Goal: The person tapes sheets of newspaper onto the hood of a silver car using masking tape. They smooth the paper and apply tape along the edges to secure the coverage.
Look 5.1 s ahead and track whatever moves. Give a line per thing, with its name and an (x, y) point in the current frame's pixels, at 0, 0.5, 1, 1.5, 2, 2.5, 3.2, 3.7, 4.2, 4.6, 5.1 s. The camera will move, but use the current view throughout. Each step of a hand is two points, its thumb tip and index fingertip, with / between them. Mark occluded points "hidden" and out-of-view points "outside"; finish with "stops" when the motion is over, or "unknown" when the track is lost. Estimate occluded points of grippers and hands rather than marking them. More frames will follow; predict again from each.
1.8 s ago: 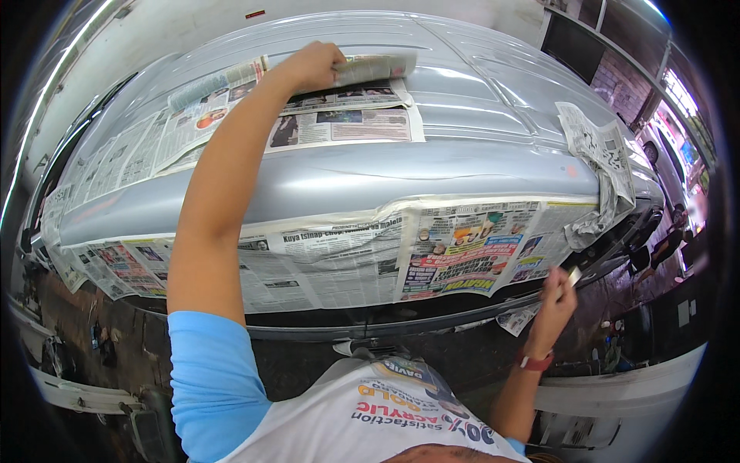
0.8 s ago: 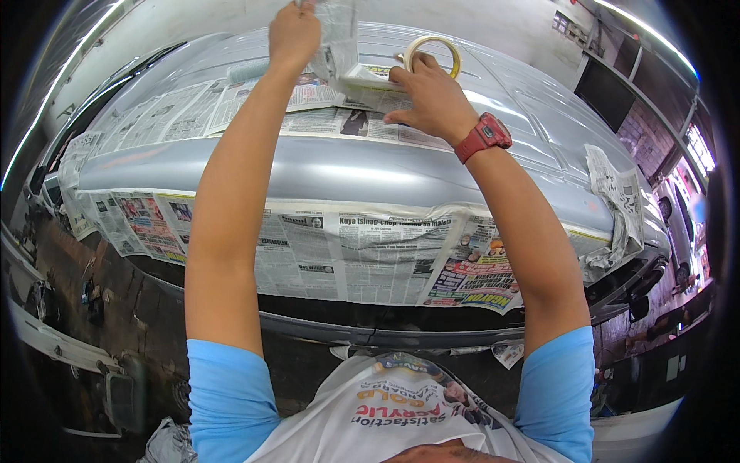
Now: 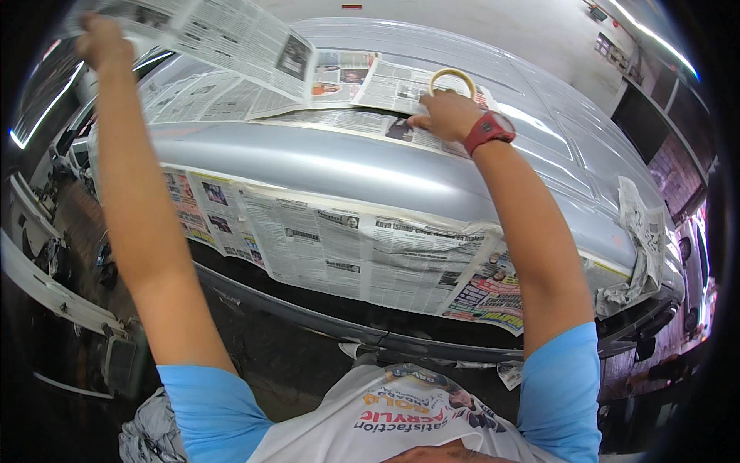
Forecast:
roll of masking tape: (452, 87) (248, 251) (356, 322) (509, 323) (585, 309) (512, 346) (500, 348) (501, 335) (497, 363) (500, 352) (549, 350)
newspaper sheet with colorful front page: (208, 32) (124, 182) (268, 299) (429, 361) (488, 331) (515, 351) (477, 351) (471, 345) (471, 338) (483, 335) (506, 335)
right hand: (413, 120)/(423, 104) (196, 363)/(162, 251) (275, 378)/(304, 331) (497, 389)/(499, 376) (556, 316)/(566, 305) (504, 361)/(524, 329) (495, 348)/(497, 348) (496, 328)/(500, 332) (492, 370)/(506, 351) (497, 355)/(503, 337) (536, 341)/(533, 345)

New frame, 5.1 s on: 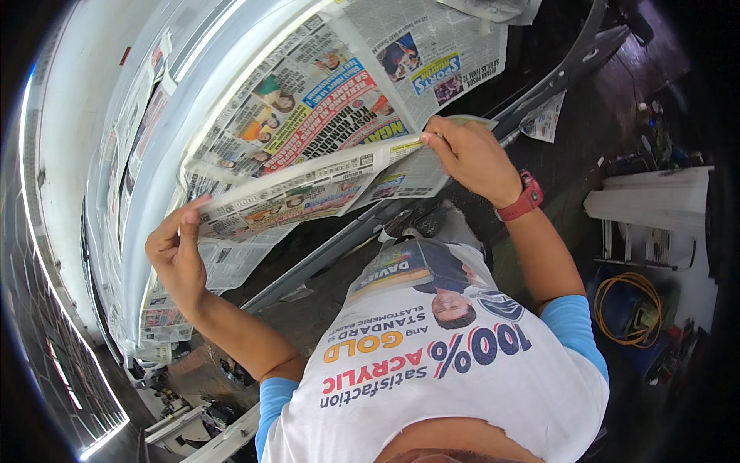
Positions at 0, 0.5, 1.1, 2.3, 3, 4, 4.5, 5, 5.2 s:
roll of masking tape: (462, 125) (348, 119) (400, 75) outside outside hidden hidden hidden hidden
newspaper sheet with colorful front page: (341, 188) (323, 193) (318, 215) (324, 132) (396, 133) outside outside outside outside
left hand: (193, 206)/(194, 195) (310, 188)/(294, 165) (265, 220)/(261, 212) (308, 124)/(301, 115) (373, 150)/(408, 93) (86, 41)/(83, 47) (170, 86)/(160, 80) (145, 114)/(147, 102) (123, 151)/(124, 147)
right hand: (426, 135)/(434, 138) (321, 173)/(325, 160) (369, 108)/(347, 90) (354, 64)/(323, 50) (409, 140)/(380, 75) unknown

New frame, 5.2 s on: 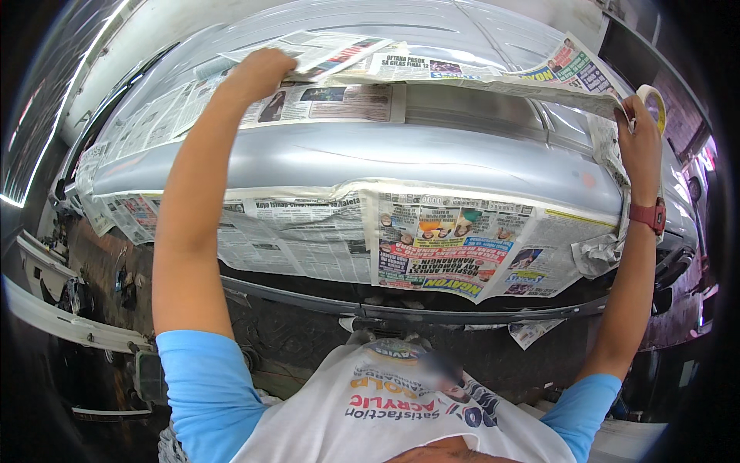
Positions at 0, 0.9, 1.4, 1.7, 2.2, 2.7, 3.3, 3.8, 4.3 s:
roll of masking tape: (651, 112) (673, 98) (632, 146) (624, 152) (626, 125) (621, 144) (615, 132) stops
newspaper sheet with colorful front page: (497, 72) (488, 47) (495, 77) (494, 98) (505, 99) stops
newspaper sheet with gray text: (295, 58) (268, 63) (250, 68) stops
left hand: (277, 74)/(282, 73) outside (363, 115)/(367, 106) (363, 112)/(358, 101) (355, 97)/(348, 90) (373, 120)/(384, 113) (373, 118)/(386, 116) (372, 118)/(379, 117) (456, 133)/(453, 127)
right hand: (621, 111)/(625, 107) (629, 92)/(637, 83) (618, 157)/(612, 142) (613, 159)/(614, 147) (618, 142)/(621, 133) (606, 148)/(612, 146) (603, 149)/(607, 144) (601, 143)/(603, 143) (599, 142)/(598, 141)

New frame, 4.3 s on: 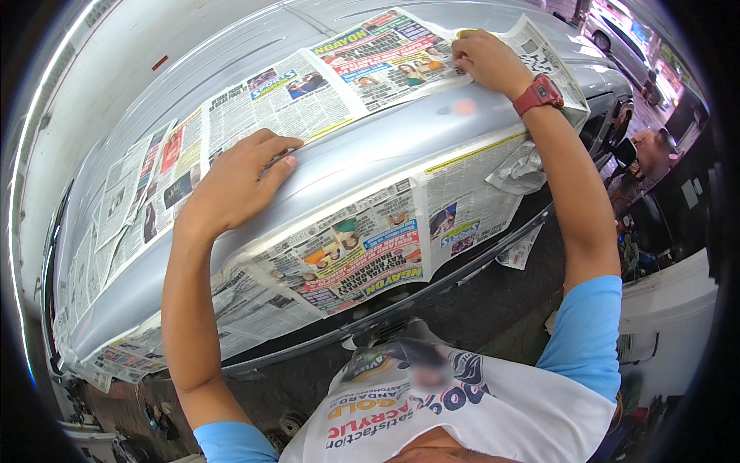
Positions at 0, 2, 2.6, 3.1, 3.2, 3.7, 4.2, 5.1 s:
roll of masking tape: (473, 42) (474, 40) (482, 45) (489, 50) (485, 50) (519, 54) (507, 179) (329, 297)
newspaper sheet with colorful front page: (330, 81) (331, 83) (347, 82) (335, 79) (335, 80) (337, 78) (332, 82) (332, 82)
left hand: (288, 159)/(291, 148) (283, 153)/(281, 157) (217, 169)/(221, 188) (214, 176)/(216, 190) (215, 177)/(216, 191) (218, 181)/(211, 198) (176, 197)/(175, 195) (294, 275)/(278, 268)
right hand: (464, 58)/(463, 58) (473, 75)/(471, 77) (481, 71)/(484, 75) (489, 68)/(482, 73) (488, 71)/(481, 76) (514, 73)/(496, 65) (500, 213)/(515, 166) (346, 318)/(332, 256)

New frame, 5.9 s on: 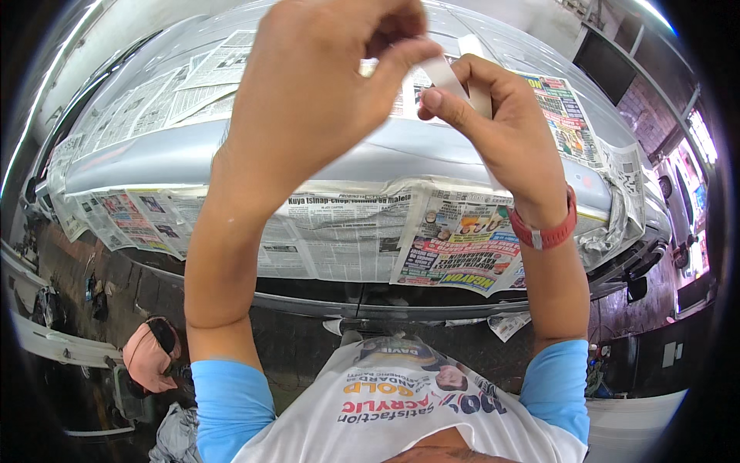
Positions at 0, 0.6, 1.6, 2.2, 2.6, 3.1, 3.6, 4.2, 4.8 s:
roll of masking tape: (476, 87) (445, 42) (435, 4) outside (330, 14) (311, 41) (341, 45) (329, 32) (317, 36)
newspaper sheet with gray text: (222, 67) (222, 67) (250, 55) (247, 58) (270, 63) (278, 80) (273, 72) (277, 79) (276, 82)
left hand: (422, 54)/(413, 36) (392, 96)/(394, 93) (259, 74)/(245, 64) (259, 67)/(256, 57) (261, 47)/(265, 47) (273, 39)/(276, 50) (249, 34)/(265, 26) (296, 32)/(285, 22) (279, 36)/(287, 27)
right hand: (419, 104)/(432, 95) (408, 68)/(411, 56) (403, 42)/(400, 25) (373, 45)/(365, 21) (278, 53)/(298, 33) (259, 25)/(272, 27) (291, 23)/(300, 28) (277, 4)/(286, 9) (274, 12)/(273, 10)

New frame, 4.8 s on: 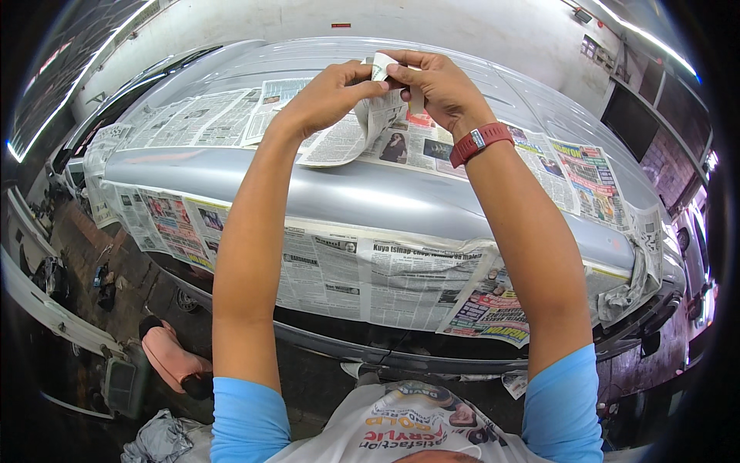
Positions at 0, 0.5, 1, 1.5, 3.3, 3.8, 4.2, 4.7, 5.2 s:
roll of masking tape: (416, 96) (405, 99) (402, 97) (405, 94) hidden hidden (687, 269) (651, 202) (646, 220)
newspaper sheet with gray text: (353, 127) (349, 126) (350, 123) (349, 124) (618, 125) (639, 187) (640, 212) (656, 218) (656, 218)
left hand: (387, 89)/(386, 80) (372, 83)/(376, 84) (370, 82)/(376, 90) (374, 69)/(380, 85) (532, 103)/(563, 94) (587, 172)/(608, 176) (608, 205)/(610, 193) (653, 189)/(644, 182) (602, 189)/(591, 189)
right hand: (383, 64)/(376, 59) (377, 65)/(367, 58) (375, 64)/(365, 55) (377, 68)/(370, 51) (665, 137)/(663, 137) (665, 247)/(666, 244) (674, 244)/(688, 237) (656, 209)/(656, 183) (635, 221)/(636, 219)

